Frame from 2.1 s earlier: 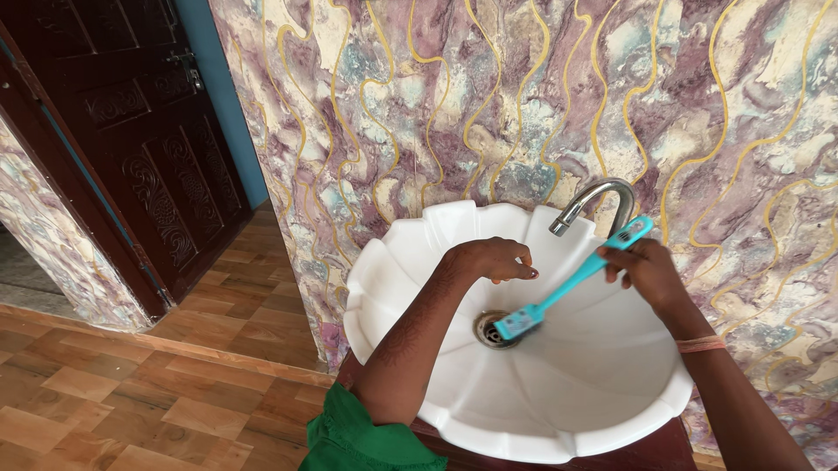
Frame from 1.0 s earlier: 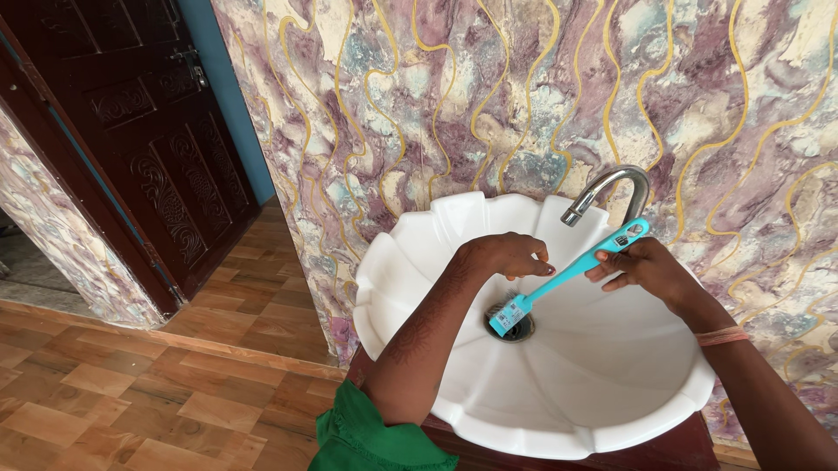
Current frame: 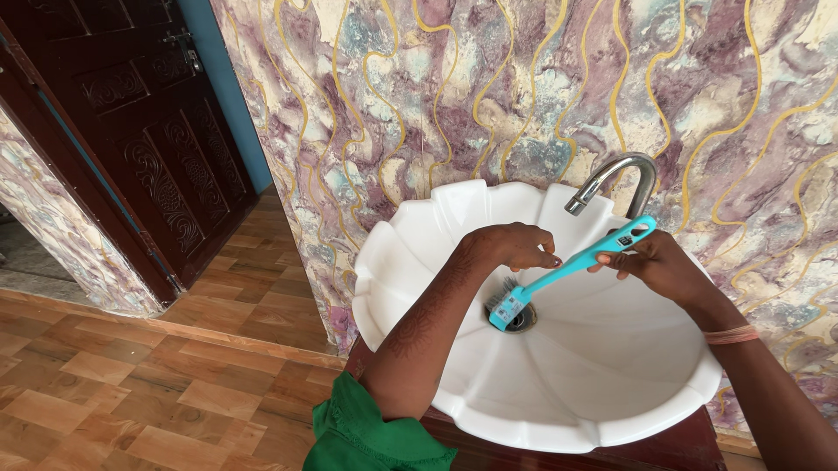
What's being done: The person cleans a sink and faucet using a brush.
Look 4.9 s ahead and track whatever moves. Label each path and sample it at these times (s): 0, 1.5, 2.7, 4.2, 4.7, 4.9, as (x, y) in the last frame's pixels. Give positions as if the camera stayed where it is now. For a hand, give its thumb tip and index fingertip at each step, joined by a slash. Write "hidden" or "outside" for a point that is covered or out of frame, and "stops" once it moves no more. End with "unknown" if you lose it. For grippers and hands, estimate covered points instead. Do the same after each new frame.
turquoise scrub brush: (571, 267) (596, 253) (592, 249) (563, 261) (582, 266) (586, 224)
left hand: (559, 268)/(545, 256) (566, 275)/(554, 259) (571, 283)/(555, 273) (542, 284)/(523, 277) (543, 276)/(528, 259) (549, 277)/(533, 260)
right hand: (601, 258)/(595, 262) (633, 234)/(625, 240) (624, 240)/(619, 250) (601, 243)/(599, 255) (612, 215)/(613, 232) (613, 202)/(613, 214)

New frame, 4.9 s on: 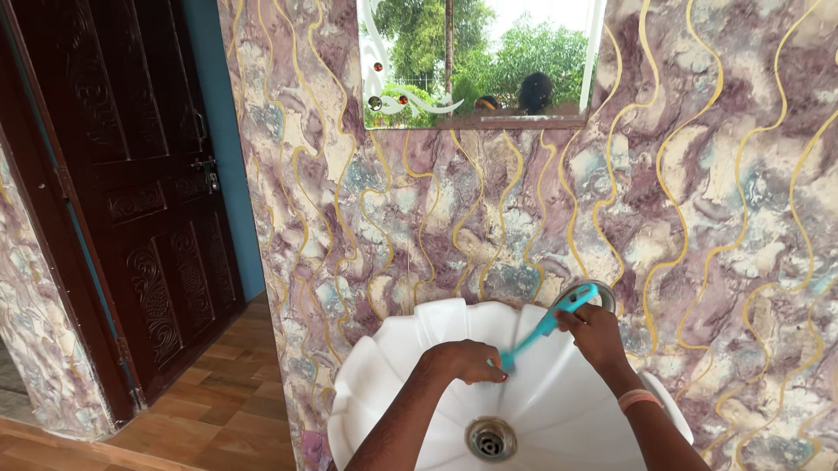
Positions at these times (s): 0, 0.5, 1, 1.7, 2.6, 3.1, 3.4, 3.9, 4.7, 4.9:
turquoise scrub brush: (538, 332) (534, 316) (524, 314) (541, 296) (492, 358) (484, 381) (521, 351) (509, 360) (493, 391) (478, 404)
left hand: (505, 381)/(494, 364) (499, 376)/(487, 365) (492, 362)/(479, 355) (493, 362)/(484, 357) (497, 364)/(490, 359) (494, 356)/(484, 329) (497, 362)/(488, 341) (497, 357)/(488, 336) (497, 333)/(491, 297) (490, 319)/(482, 285)
right hand: (558, 314)/(561, 325) (552, 309)/(556, 320) (547, 313)/(550, 323) (558, 302)/(565, 310) (526, 331)/(526, 345) (516, 340)/(515, 356) (545, 323)/(542, 331) (526, 321)/(525, 326) (499, 331)/(502, 332) (480, 341)/(485, 343)

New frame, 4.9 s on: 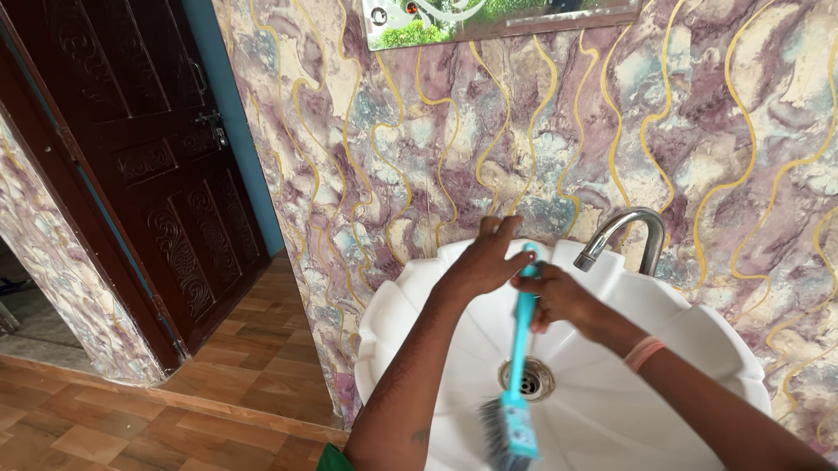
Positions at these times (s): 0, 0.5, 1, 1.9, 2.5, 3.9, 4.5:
turquoise scrub brush: (520, 351) (535, 361) (549, 343) (509, 328) (528, 368) (518, 369) (623, 442)
left hand: (531, 260)/(519, 221) (532, 261)/(522, 228) (534, 268)/(529, 240) (546, 303)/(530, 270) (528, 371)/(541, 354) (520, 407)/(517, 365) outside
right hand: (519, 284)/(524, 286) (515, 285)/(524, 296) (534, 277)/(540, 283) (542, 268)/(538, 285) (591, 283)/(596, 293) (615, 395)/(580, 364) outside/(697, 450)

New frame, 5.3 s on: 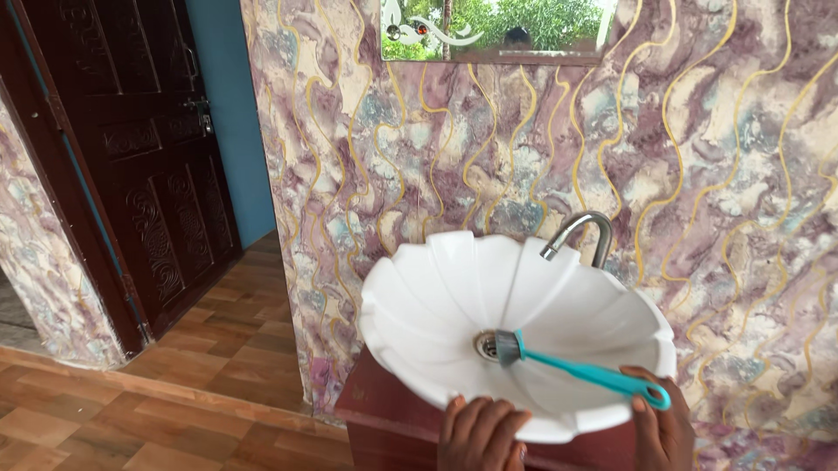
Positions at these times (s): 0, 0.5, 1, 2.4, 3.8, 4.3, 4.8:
turquoise scrub brush: (583, 372) (557, 390) (504, 398) (476, 353) (507, 308) (514, 294) (493, 272)
right hand: (637, 392)/(630, 372) (619, 399)/(623, 389) (563, 382)/(556, 371) (489, 368)/(491, 341) (552, 335)/(547, 321) (543, 332)/(541, 306) (534, 353)/(526, 325)

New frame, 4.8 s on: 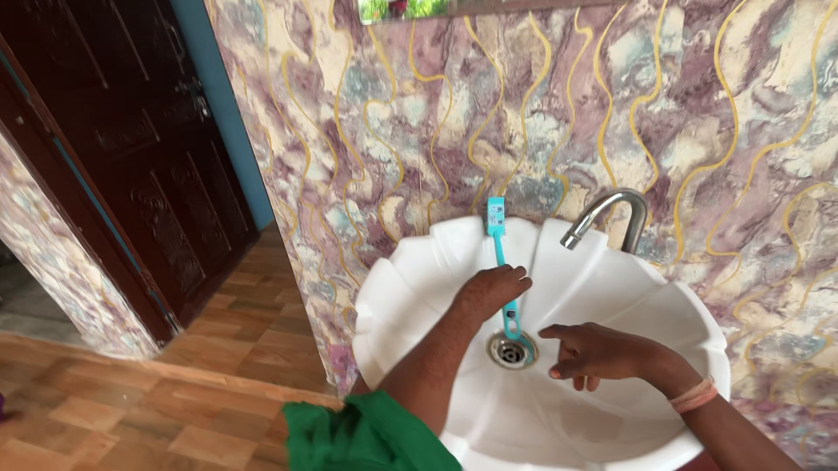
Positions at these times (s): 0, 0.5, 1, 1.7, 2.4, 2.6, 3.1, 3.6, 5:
turquoise scrub brush: (504, 270) (525, 279) (532, 313) (538, 335) (557, 314) (560, 313) (562, 294) (545, 298) (545, 336)
left hand: (514, 294)/(522, 288) (521, 300)/(540, 295) (526, 336)/(553, 317) (537, 340)/(551, 338) (544, 334)/(571, 320) (546, 312)/(566, 299) (507, 304)/(517, 313) (469, 298)/(464, 289) (478, 289)/(490, 281)
right hand: (554, 373)/(544, 333) (564, 366)/(524, 327) (545, 376)/(518, 358) (544, 412)/(527, 389) (548, 401)/(530, 380) (539, 388)/(523, 364) (515, 362)/(504, 328) (461, 312)/(470, 291) (504, 309)/(508, 301)

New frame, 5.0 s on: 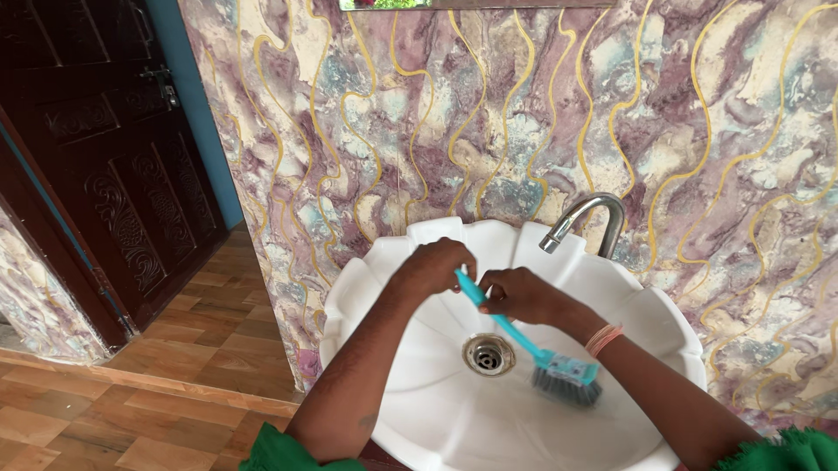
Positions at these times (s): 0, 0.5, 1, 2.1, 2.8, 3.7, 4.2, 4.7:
turquoise scrub brush: (521, 339) (561, 308) (551, 303) (506, 316) (472, 336) (505, 355) (507, 363) (501, 363)
left hand: (454, 290)/(466, 282) (484, 285)/(487, 282) (466, 310)/(477, 302) (424, 292)/(436, 294) (411, 304)/(411, 308) (454, 312)/(456, 297) (461, 315)/(468, 295) (477, 320)/(481, 300)
right hand: (482, 311)/(485, 302) (515, 300)/(520, 288) (515, 315)/(510, 305) (482, 321)/(482, 310) (478, 353)/(465, 328) (490, 362)/(507, 354) (490, 365)/(507, 364) (484, 361)/(512, 366)

